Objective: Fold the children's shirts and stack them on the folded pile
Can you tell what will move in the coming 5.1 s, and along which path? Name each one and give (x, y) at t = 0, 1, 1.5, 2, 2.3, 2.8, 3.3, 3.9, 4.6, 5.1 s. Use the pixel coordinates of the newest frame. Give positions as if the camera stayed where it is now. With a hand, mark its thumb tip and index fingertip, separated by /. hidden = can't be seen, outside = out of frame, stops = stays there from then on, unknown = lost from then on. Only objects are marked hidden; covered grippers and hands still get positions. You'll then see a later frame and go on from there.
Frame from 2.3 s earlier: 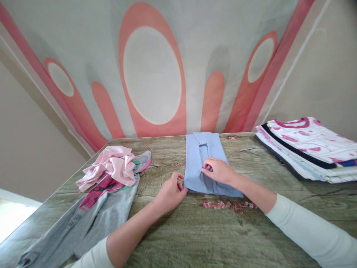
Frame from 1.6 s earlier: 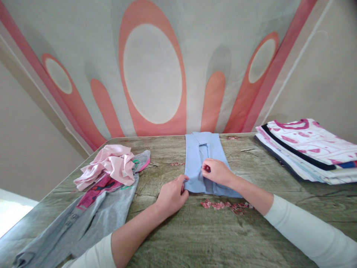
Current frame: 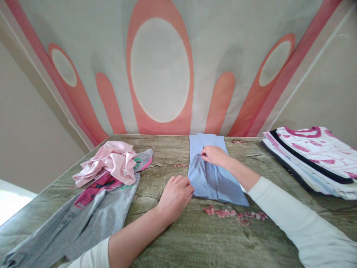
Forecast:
light blue child's T-shirt: (211, 169) (212, 172) (211, 171) (210, 170) (209, 169) (212, 169) (213, 167) (214, 171) (215, 171) (215, 175)
left hand: (193, 194)/(193, 195) (193, 196)/(196, 197) (189, 198)/(193, 197) (195, 200)/(198, 200) (194, 201)/(198, 201) (198, 203)/(201, 201) (208, 206)/(212, 198) (209, 201)/(209, 183) (204, 198)/(202, 178) (205, 198)/(202, 179)
right hand: (203, 156)/(203, 157) (203, 161)/(206, 163) (205, 163)/(209, 165) (198, 150)/(198, 151) (199, 148)/(197, 149) (194, 166)/(195, 153) (224, 185)/(217, 168) (227, 198)/(219, 175) (205, 188)/(199, 169) (195, 174)/(193, 160)

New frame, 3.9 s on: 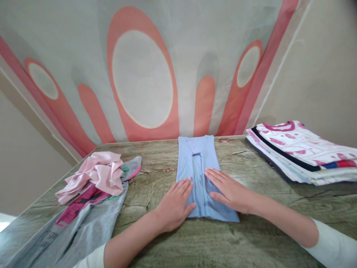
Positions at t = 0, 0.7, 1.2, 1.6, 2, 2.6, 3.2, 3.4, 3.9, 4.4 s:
light blue child's T-shirt: (200, 173) (201, 173) (201, 177) stops
left hand: (195, 204)/(195, 185) (191, 201)/(189, 181) (192, 200)/(189, 182) (193, 216)/(190, 194) (191, 185)/(190, 171) (194, 169)/(196, 158) (187, 157)/(185, 150) (185, 155)/(182, 148) (181, 148)/(179, 142) (185, 150)/(183, 143)
right hand: (212, 198)/(205, 176) (191, 191)/(186, 172) (182, 178)/(180, 164) (186, 190)/(182, 174) (198, 167)/(198, 154) (202, 174)/(201, 160) (198, 157)/(197, 148) (196, 157)/(196, 149) (201, 145)/(204, 139) (203, 148)/(204, 140)

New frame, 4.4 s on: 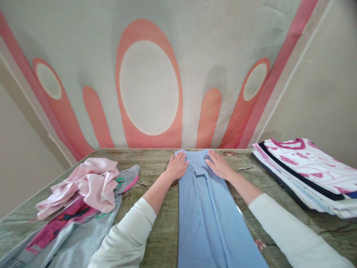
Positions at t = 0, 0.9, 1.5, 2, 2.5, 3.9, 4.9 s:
light blue child's T-shirt: (203, 195) (205, 203) (206, 213) (208, 217) (212, 224) (200, 171) (201, 169)
left hand: (188, 162)/(186, 154) (190, 186)/(184, 173) (195, 203)/(188, 183) (188, 214)/(189, 194) outside (182, 153)/(185, 152) (214, 180)/(212, 168)

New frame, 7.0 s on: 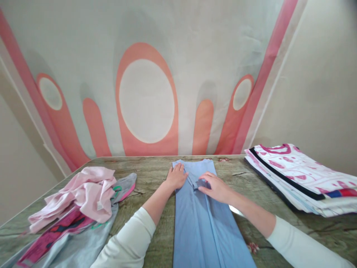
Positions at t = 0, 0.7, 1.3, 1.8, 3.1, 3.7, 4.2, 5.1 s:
left hand: (188, 174)/(185, 166) (179, 169)/(180, 162) (178, 169)/(178, 162) (170, 165)/(173, 161) (178, 159)/(179, 159) (181, 162)/(181, 161) (180, 161)/(180, 160) (181, 169)/(183, 164)
right hand: (200, 189)/(197, 181) (189, 177)/(193, 180) (231, 174)/(231, 176) (215, 176)/(216, 175) (199, 164)/(199, 165) (203, 168)/(204, 165) (201, 173)/(204, 163) (200, 175)/(202, 162)

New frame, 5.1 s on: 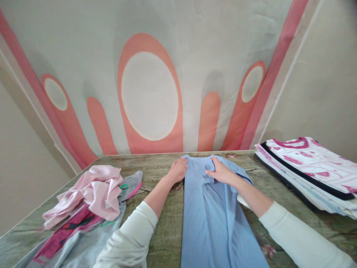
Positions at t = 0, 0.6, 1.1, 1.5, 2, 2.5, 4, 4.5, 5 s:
left hand: (187, 166)/(189, 161) (192, 171)/(191, 163) (198, 176)/(195, 166) unknown
right hand: (207, 172)/(209, 159) (212, 177)/(208, 165) (211, 183)/(204, 185) (216, 194)/(208, 196) (209, 180)/(205, 179) (203, 162)/(204, 161) (195, 156)/(194, 155) (199, 170)/(203, 162) (194, 187)/(192, 174)

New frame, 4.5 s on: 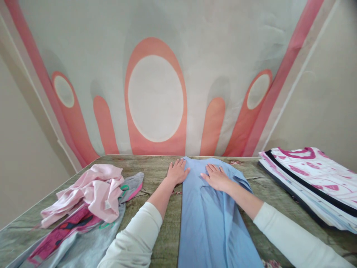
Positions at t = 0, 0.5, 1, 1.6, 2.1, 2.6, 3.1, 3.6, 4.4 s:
light blue child's T-shirt: (212, 203) (212, 212) (214, 221) (214, 215) (214, 216) (212, 214) (212, 211) (210, 205) (211, 206)
left hand: (189, 169)/(186, 161) (190, 171)/(188, 163) (193, 177)/(192, 168) (196, 183)/(193, 172) (194, 182)/(192, 171) (194, 181)/(190, 170) (201, 185)/(199, 175) (192, 173)/(190, 164) (197, 169)/(193, 159)
right hand: (201, 175)/(206, 167) (196, 193)/(194, 179) (200, 203)/(194, 196) outside/(188, 243) (200, 232)/(198, 204) outside/(188, 264) (204, 251)/(196, 214) outside/(188, 225) outside/(187, 230)

